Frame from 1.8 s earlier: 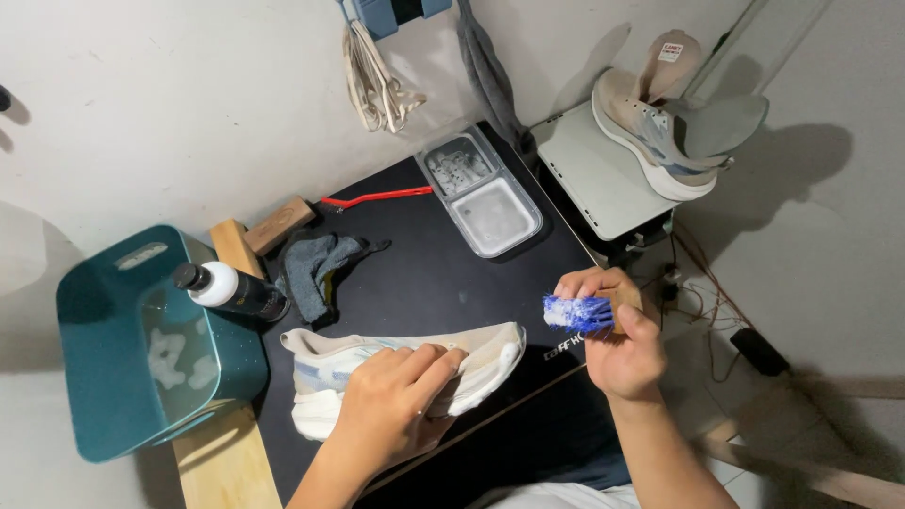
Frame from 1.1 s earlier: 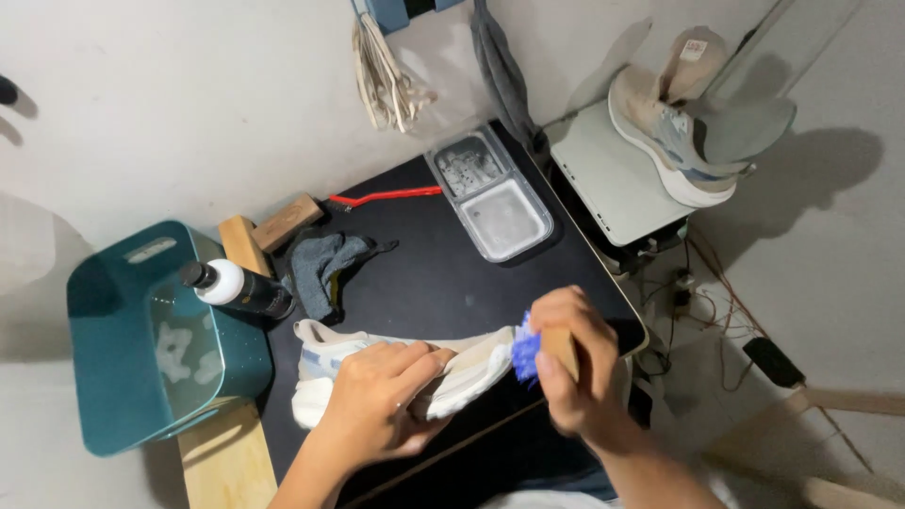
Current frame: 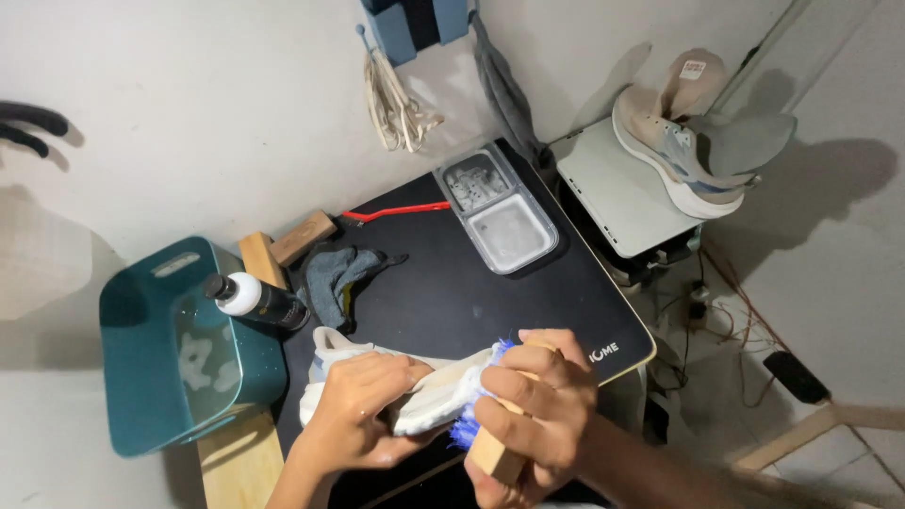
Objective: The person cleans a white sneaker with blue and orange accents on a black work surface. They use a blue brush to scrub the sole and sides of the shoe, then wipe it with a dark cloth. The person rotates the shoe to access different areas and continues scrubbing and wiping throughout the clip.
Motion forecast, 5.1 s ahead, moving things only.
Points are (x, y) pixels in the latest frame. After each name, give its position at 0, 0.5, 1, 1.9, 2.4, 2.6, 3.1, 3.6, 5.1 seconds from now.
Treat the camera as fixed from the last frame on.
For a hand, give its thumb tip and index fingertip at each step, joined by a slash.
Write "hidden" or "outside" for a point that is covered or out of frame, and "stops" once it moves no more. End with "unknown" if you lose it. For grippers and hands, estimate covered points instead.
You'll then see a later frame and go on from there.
soapy white sneaker with blue and orange accents: (410, 385) (402, 371) (402, 353) (412, 355) (405, 360) (413, 364) (412, 357) (410, 345) (411, 358)
wooden brush with blue bristles: (495, 417) (508, 351) (452, 372) (557, 312) (566, 309) (569, 310) (493, 365) (517, 302) (560, 284)
left hand: (437, 422)/(434, 384) (438, 399)/(425, 364) (418, 386)/(418, 341) (442, 389)/(427, 342) (438, 396)/(422, 346) (441, 396)/(432, 351) (444, 387)/(442, 351) (449, 373)/(420, 351) (444, 390)/(432, 348)
right hand: (483, 460)/(481, 412) (487, 365)/(502, 333) (424, 409)/(443, 385) (594, 278)/(562, 299) (604, 281)/(586, 286) (628, 265)/(560, 285) (480, 396)/(489, 360) (510, 305)/(513, 287) (584, 265)/(558, 274)

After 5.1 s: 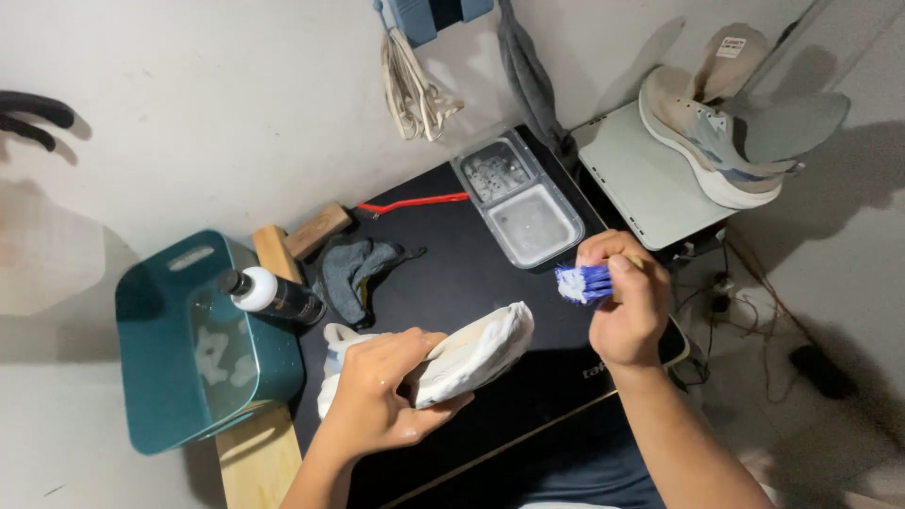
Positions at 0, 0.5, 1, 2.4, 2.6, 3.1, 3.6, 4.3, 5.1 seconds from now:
soapy white sneaker with blue and orange accents: (431, 361) (442, 368) (434, 381) (442, 383) (444, 386) (449, 386) (447, 402) (463, 399) (465, 393)
wooden brush with blue bristles: (591, 281) (598, 308) (560, 337) (582, 333) (576, 341) (585, 404) (599, 363) (581, 351) (564, 415)
left hand: (467, 395)/(454, 350) (479, 401)/(470, 362) (468, 413)/(458, 375) (468, 420)/(455, 372) (473, 428)/(456, 375) (490, 426)/(487, 385) (453, 452)/(450, 377) (488, 430)/(484, 365) (499, 428)/(479, 379)
right hand: (618, 261)/(588, 270) (630, 276)/(594, 294) (564, 312)/(556, 341) (586, 311)/(576, 332) (594, 309)/(572, 330) (579, 407)/(578, 393) (631, 321)/(593, 345) (563, 386)/(573, 331) (559, 437)/(558, 402)

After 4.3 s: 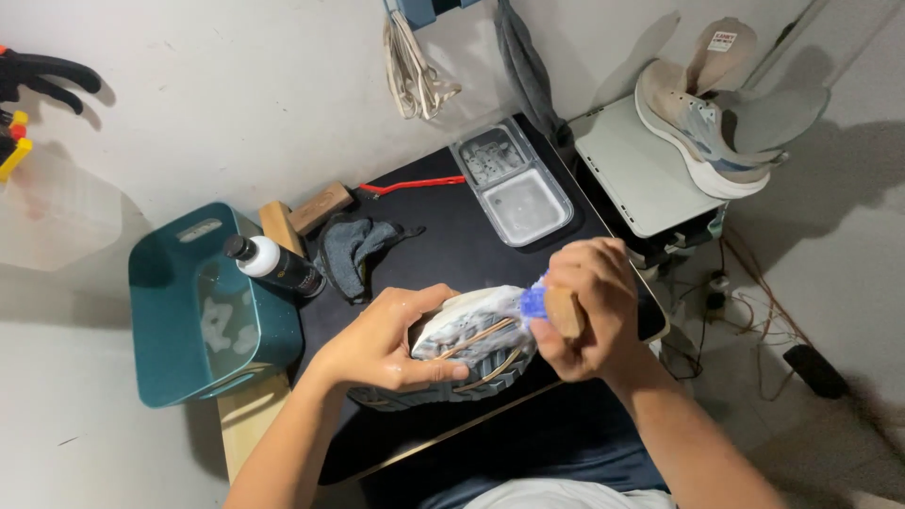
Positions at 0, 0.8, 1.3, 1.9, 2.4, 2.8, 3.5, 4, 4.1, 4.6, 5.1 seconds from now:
wooden brush with blue bristles: (553, 305) (532, 356) (561, 322) (584, 326) (559, 331) (558, 323) (548, 329) (456, 377) (501, 310) (533, 295) (546, 291)
left hand: (466, 375)/(466, 320) (477, 375)/(462, 333) (474, 385)/(474, 332) (487, 391)/(486, 327) (507, 349)/(493, 286) (427, 396)/(443, 302) (438, 407)/(432, 325) (448, 395)/(435, 329) (442, 401)/(435, 327) (439, 398)/(437, 329) (413, 381)/(375, 334)
right hand: (534, 334)/(548, 289) (525, 371)/(529, 347) (571, 311)/(559, 318) (605, 292)/(584, 319) (564, 300)/(558, 324) (563, 299)/(564, 323) (538, 356)/(552, 312) (440, 395)/(449, 357) (486, 310)/(499, 292) (529, 287)/(532, 283) (546, 283)/(545, 279)

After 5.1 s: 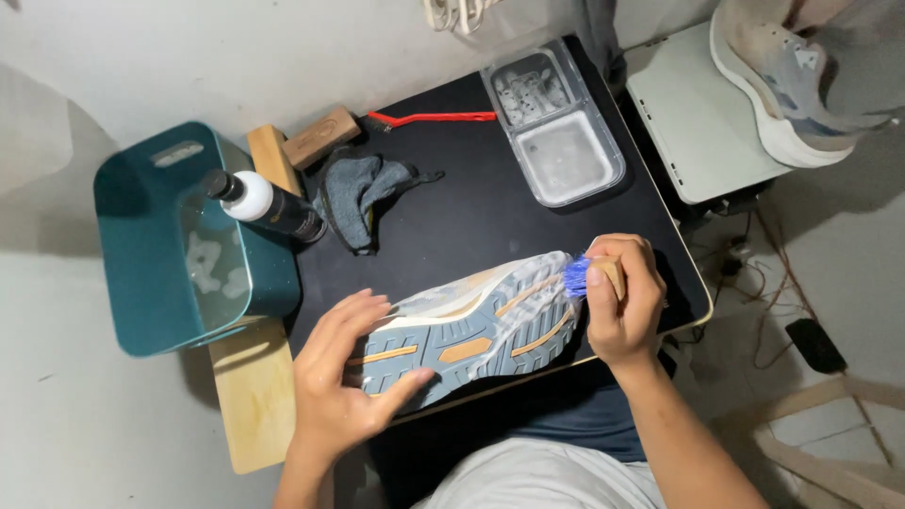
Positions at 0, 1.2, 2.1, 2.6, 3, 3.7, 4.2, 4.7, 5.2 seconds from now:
soapy white sneaker with blue and orange accents: (460, 334) (454, 345) (464, 339) (473, 337) (486, 342) (495, 349) (488, 347) (474, 340) (458, 314)
wooden brush with blue bristles: (594, 277) (591, 285) (561, 272) (564, 289) (599, 281) (644, 280) stops
left hand: (429, 369)/(387, 312) (487, 401)/(441, 331) (474, 376)/(451, 328) (469, 385)/(455, 338) (464, 390)/(459, 345) (508, 411)/(470, 360) (500, 404)/(463, 353) (488, 405)/(451, 348) (467, 371)/(439, 330)
right hand: (598, 270)/(592, 261) (594, 280)/(590, 269) (550, 257)/(560, 249) (553, 276)/(559, 271) (596, 263)/(598, 266) (669, 277)/(634, 269) stops

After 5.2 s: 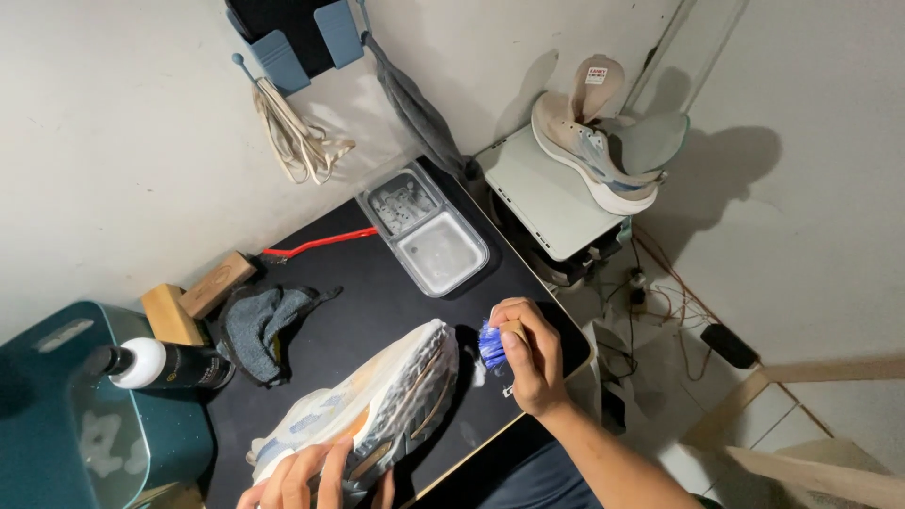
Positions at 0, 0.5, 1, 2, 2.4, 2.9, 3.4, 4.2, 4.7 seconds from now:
soapy white sneaker with blue and orange accents: (365, 414) (362, 414) (367, 412) (377, 400) (381, 402) (368, 427) (367, 447) (386, 435) (398, 436)
wooden brush with blue bristles: (501, 342) (500, 342) (502, 342) (504, 344) (502, 343) (499, 350) (511, 429) (481, 508) (528, 457)
left hand: (385, 468)/(348, 436) (389, 468)/(350, 434) (422, 435)/(361, 431) (414, 402)/(378, 352) (425, 424)/(364, 382) (403, 465)/(361, 422) (424, 472)/(376, 432) (456, 505)/(440, 438) (469, 499)/(442, 451)
right hand: (510, 335)/(493, 330) (509, 335)/(493, 330) (509, 334)/(496, 331) (509, 334)/(495, 332) (507, 335)/(495, 334) (506, 341)/(492, 340) (532, 452)/(503, 409) outside/(468, 503) (522, 493)/(517, 446)

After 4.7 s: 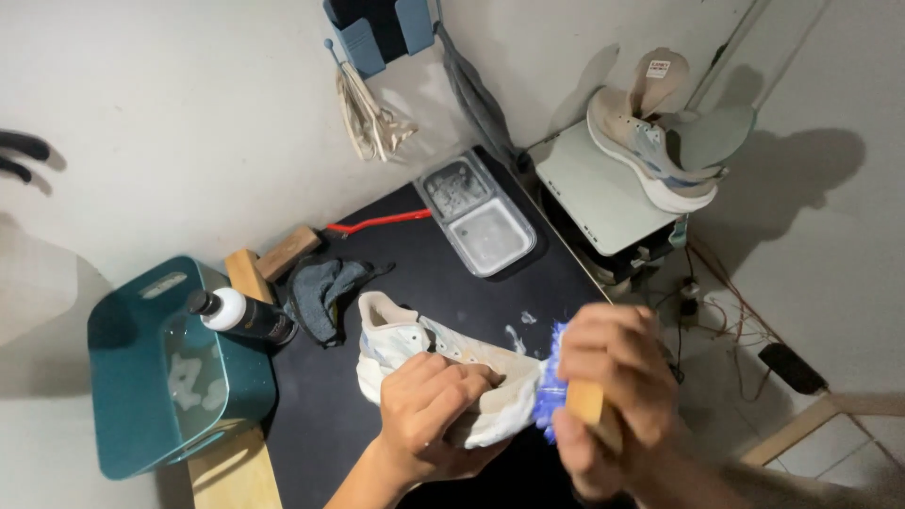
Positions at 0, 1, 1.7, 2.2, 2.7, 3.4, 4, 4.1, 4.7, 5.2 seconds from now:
soapy white sneaker with blue and orange accents: (452, 370) (457, 371) (467, 377) (462, 382) (440, 375) (391, 414) (373, 408) (386, 399) (401, 391) (407, 391)
wooden brush with blue bristles: (574, 390) (584, 374) (591, 389) (557, 444) (586, 327) (517, 326) (555, 351) (541, 400) (524, 406) (533, 389)
left hand: (515, 428)/(490, 390) (511, 446)/(494, 400) (506, 453)/(501, 412) (495, 428)/(502, 418) (487, 424)/(459, 399) outside/(397, 439) (430, 454)/(418, 409) (479, 436)/(441, 391) (503, 436)/(491, 383) (491, 438)/(477, 384)
right hand: (567, 416)/(563, 383) (572, 381)/(568, 363) (582, 394)/(574, 376) (561, 485)/(530, 485) (579, 325)/(577, 318) (500, 343)/(517, 324) (559, 377)/(541, 329) (540, 456)/(525, 367) (517, 470)/(507, 401) (525, 428)/(520, 383)

